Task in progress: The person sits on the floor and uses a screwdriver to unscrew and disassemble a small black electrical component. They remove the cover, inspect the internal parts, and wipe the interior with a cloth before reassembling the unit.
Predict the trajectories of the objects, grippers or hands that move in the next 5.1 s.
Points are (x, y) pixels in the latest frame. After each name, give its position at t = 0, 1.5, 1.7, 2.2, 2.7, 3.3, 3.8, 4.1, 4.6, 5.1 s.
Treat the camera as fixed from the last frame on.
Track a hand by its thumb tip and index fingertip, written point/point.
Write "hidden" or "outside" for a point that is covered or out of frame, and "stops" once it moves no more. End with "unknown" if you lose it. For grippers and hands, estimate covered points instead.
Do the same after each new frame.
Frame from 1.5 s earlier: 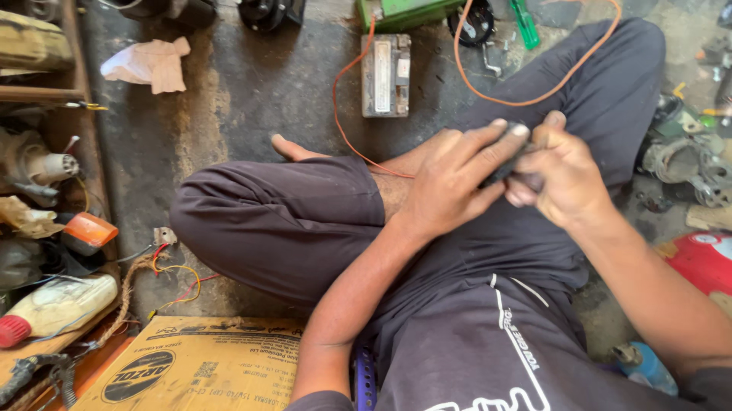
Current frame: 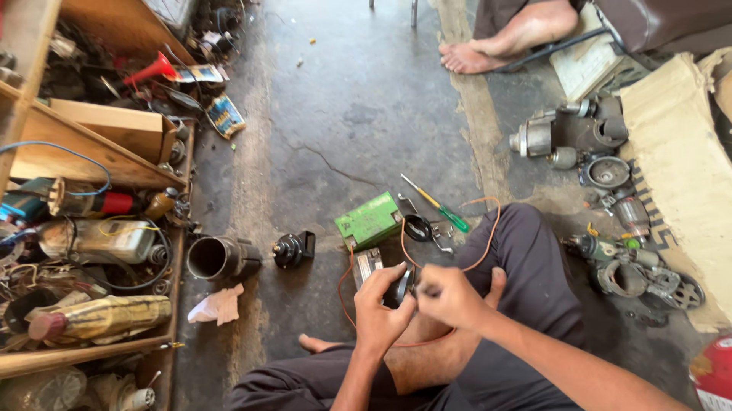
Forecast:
black horn body with metal diaphragm: (399, 288) (418, 304) (418, 303) (419, 304) (432, 302) (434, 305) (433, 306) (428, 307) (414, 296) (415, 306)
folded piece of dark sandpaper: (429, 291) (437, 306) (451, 309) (458, 311) (465, 312) (466, 317) (465, 317) (451, 313) (476, 294) (474, 297)
left hand: (407, 292)/(402, 265) (421, 309)/(417, 280) (422, 309)/(420, 279) (429, 308)/(423, 281) (440, 321)/(434, 288) (443, 322)/(437, 292) (442, 323)/(436, 293) (437, 316)/(432, 289) (416, 302)/(408, 276) (424, 309)/(416, 284)
right hand: (417, 287)/(426, 285) (435, 295)/(438, 297) (441, 296)/(444, 298) (444, 322)/(441, 309) (454, 297)/(460, 300) (452, 300)/(462, 300) (453, 301)/(457, 304) (452, 311)/(455, 307) (465, 302)/(470, 288) (443, 323)/(435, 305)

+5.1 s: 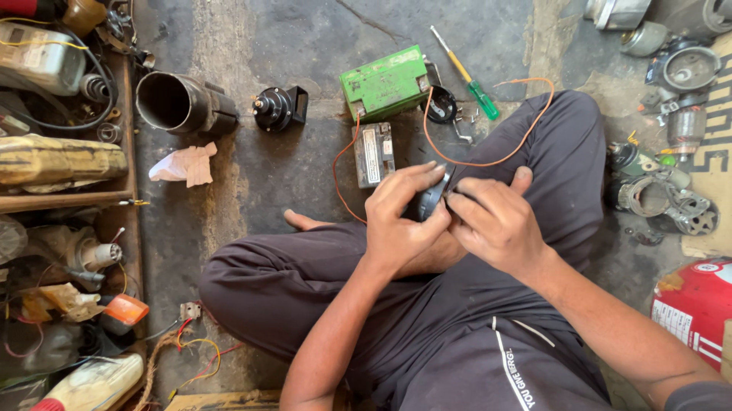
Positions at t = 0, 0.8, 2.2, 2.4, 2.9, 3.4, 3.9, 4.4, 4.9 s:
black horn body with metal diaphragm: (430, 196) (444, 198) (451, 206) stops
folded piece of dark sandpaper: (499, 193) (491, 196) (480, 220) (480, 223) (482, 229) (490, 224) (483, 227) (487, 223) (492, 218)
left hand: (439, 201)/(437, 170) (457, 223)/(455, 186) (460, 228)/(463, 195) stops
right hand: (455, 218)/(454, 198) (475, 201)/(478, 192) (475, 195)/(476, 197) (479, 195)/(479, 198) (473, 208)/(477, 208) (467, 222)/(474, 220) (477, 205)/(470, 207) (473, 216)/(481, 217) (469, 230)/(475, 228)

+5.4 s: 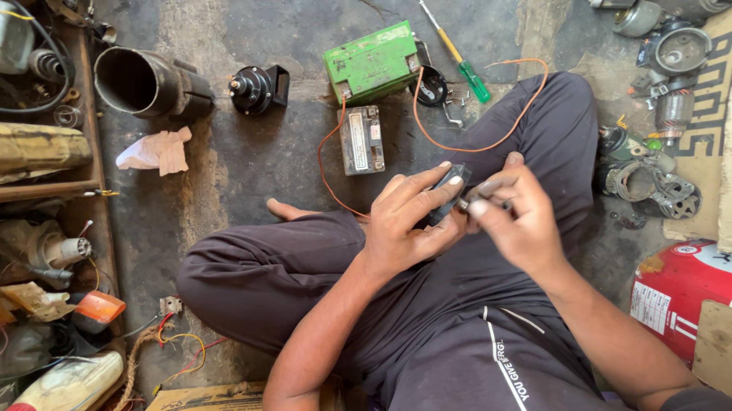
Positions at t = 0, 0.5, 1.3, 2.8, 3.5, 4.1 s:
black horn body with metal diaphragm: (446, 194) (438, 200) (405, 200) (282, 137) (279, 152) (279, 152)
folded piece of dark sandpaper: (489, 202) (518, 181) (456, 204) (473, 201) stops
round black horn coil housing: (430, 88) (430, 88) (430, 88) (428, 87) (462, 142) (412, 195)
left hand: (455, 215)/(454, 184) (437, 210)/(437, 175) (416, 204)/(404, 169) (263, 135)/(256, 128) (386, 187)/(386, 171) (416, 196)/(397, 154)
right hand: (479, 205)/(485, 193) (525, 160)/(521, 162) (453, 214)/(462, 184) (433, 95)/(445, 72) (462, 153)/(464, 142) (487, 81)/(499, 64)

